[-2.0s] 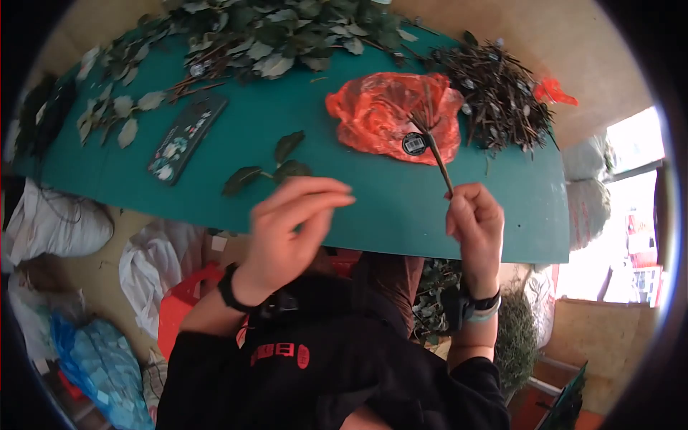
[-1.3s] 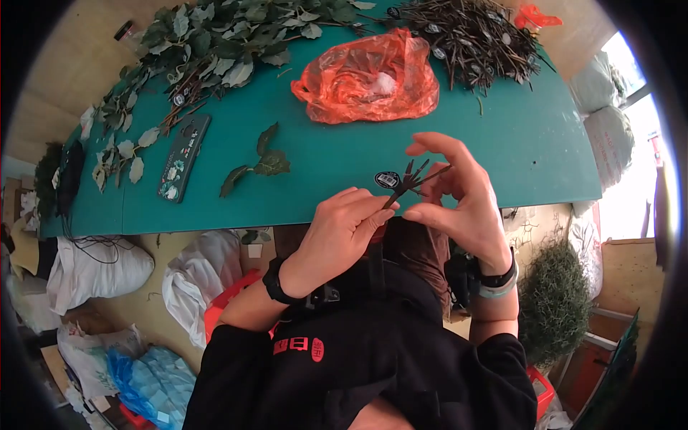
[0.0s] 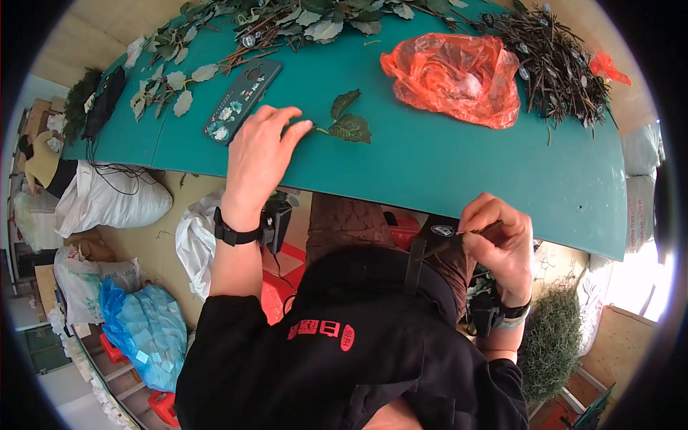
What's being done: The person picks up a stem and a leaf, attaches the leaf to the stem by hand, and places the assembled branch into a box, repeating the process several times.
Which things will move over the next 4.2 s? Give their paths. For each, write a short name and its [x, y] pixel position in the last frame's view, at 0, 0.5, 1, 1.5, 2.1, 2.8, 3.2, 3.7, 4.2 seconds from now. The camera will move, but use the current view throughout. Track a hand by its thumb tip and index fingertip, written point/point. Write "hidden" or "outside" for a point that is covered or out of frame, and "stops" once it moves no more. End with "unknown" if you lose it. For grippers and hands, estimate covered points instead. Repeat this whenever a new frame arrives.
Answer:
brown branched stem with round tag: [449, 241] [432, 243] [436, 249] [431, 256] [459, 213] [455, 212] hidden hidden hidden
green three-leaf sprig: [335, 125] [355, 128] [355, 135] [370, 138] [452, 197] [454, 197] [444, 210] [437, 206] [461, 217]
left hand: [305, 126]/[294, 115] [348, 148]/[336, 153] [319, 106]/[307, 93] [353, 157]/[340, 149] [434, 223]/[422, 223] [436, 229]/[430, 222] [427, 197]/[430, 187] [410, 192]/[405, 201] [434, 199]/[430, 187]
right hand: [468, 238]/[474, 232] [445, 250]/[448, 244] [447, 257]/[452, 253] [441, 263]/[449, 259] [461, 217]/[466, 217] [455, 214]/[462, 217] [448, 218]/[457, 221] [447, 234]/[462, 233] [470, 237]/[485, 236]

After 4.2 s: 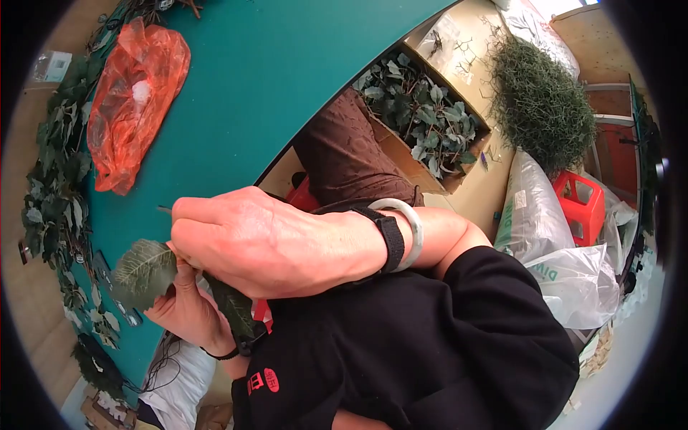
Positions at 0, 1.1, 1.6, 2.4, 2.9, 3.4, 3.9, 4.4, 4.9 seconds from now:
green three-leaf sprig: [177, 271] [190, 217] [183, 252] hidden hidden hidden hidden hidden hidden
green three-leaf sprig: hidden hidden hidden hidden hidden hidden [72, 217] [81, 209] [88, 205]
left hand: [179, 256]/[169, 251] [190, 234]/[176, 217] [190, 252]/[180, 245] [47, 211]/[45, 207] [65, 108]/[67, 106] [29, 126]/[31, 118] [69, 228]/[65, 214] [74, 223]/[80, 216] [80, 220]/[83, 214]
right hand: [207, 266]/[209, 251] [206, 221]/[206, 210] [197, 250]/[200, 244] [463, 123]/[451, 118] [445, 123]/[434, 106] outside outside unknown

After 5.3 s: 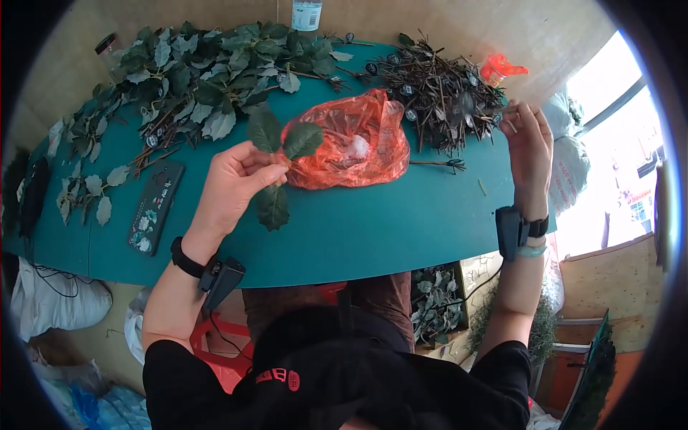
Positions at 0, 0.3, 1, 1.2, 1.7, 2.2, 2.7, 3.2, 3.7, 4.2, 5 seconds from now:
green three-leaf sprig: [279, 159] [331, 203] [323, 228] [325, 225] [249, 222] [244, 218] stops
brown branched stem with round tag: [482, 110] [443, 224] [410, 266] [415, 269] [428, 245] [370, 256] [356, 251] [362, 246] [359, 240] [361, 241] [381, 163]
left hand: [281, 167]/[278, 164] [323, 217]/[318, 208] [322, 212]/[321, 204] [320, 212]/[321, 205] [195, 205]/[193, 186] [367, 262]/[370, 229] [366, 259]/[367, 239] [357, 254]/[350, 255] [355, 249]/[353, 243] [354, 250]/[355, 239] [330, 251]/[333, 243]
right hand: [526, 96]/[516, 97] [440, 162]/[433, 171] [373, 226]/[382, 237] [379, 227]/[380, 236] [469, 181]/[448, 181] [428, 196]/[415, 196] [401, 205]/[381, 204] [376, 259]/[376, 204] [362, 241]/[361, 227] [373, 226]/[372, 222] [368, 143]/[373, 139]

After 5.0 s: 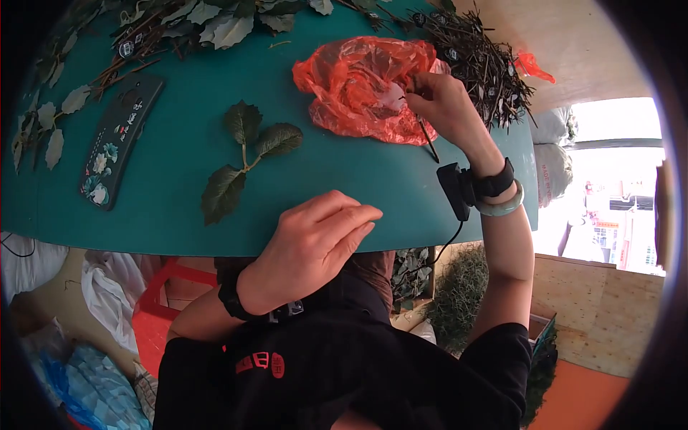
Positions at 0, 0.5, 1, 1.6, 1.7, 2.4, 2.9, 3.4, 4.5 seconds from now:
green three-leaf sprig: [246, 159] [246, 159] [246, 159] [294, 172] [293, 172] [310, 162] [274, 178] [298, 171] [359, 231]
brown branched stem with round tag: [421, 124] [425, 120] [442, 149] [408, 240] [410, 241] [410, 260] [399, 272] [393, 265] [386, 321]
left hand: [367, 222]/[376, 214] [369, 222]/[379, 214] [367, 237]/[377, 231] [216, 212]/[215, 195] [205, 191]/[198, 172] [299, 192]/[275, 185] [211, 147]/[186, 124] [289, 181]/[271, 167] [326, 227]/[317, 206]
right hand: [413, 97]/[418, 94] [416, 95]/[421, 97] [441, 119]/[433, 114] [412, 224]/[413, 221] [414, 227]/[416, 222] [414, 245]/[416, 243] [400, 260]/[407, 256] [394, 253]/[401, 249] [377, 317]/[390, 317]

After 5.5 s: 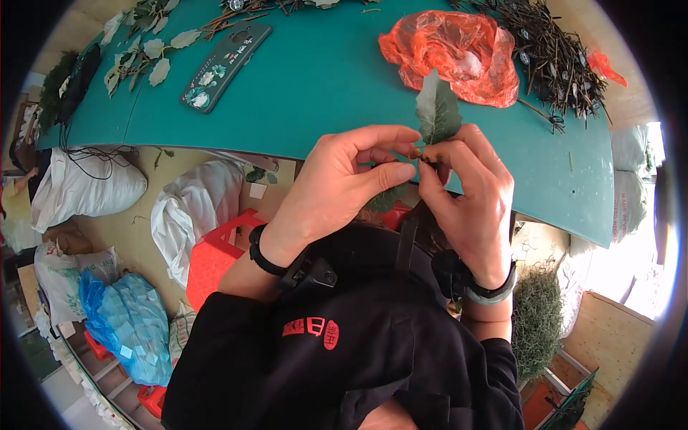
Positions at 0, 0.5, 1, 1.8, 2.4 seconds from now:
green three-leaf sprig: [419, 148] [424, 148] [434, 157] [484, 176] [511, 185]
left hand: [408, 173]/[413, 134] [413, 168]/[413, 128] [411, 154]/[416, 149] [466, 174]/[467, 167] [495, 179]/[493, 175]
right hand: [431, 165]/[435, 159] [430, 163]/[433, 156] [432, 173]/[440, 166] [474, 185]/[488, 188] [503, 192]/[515, 195]

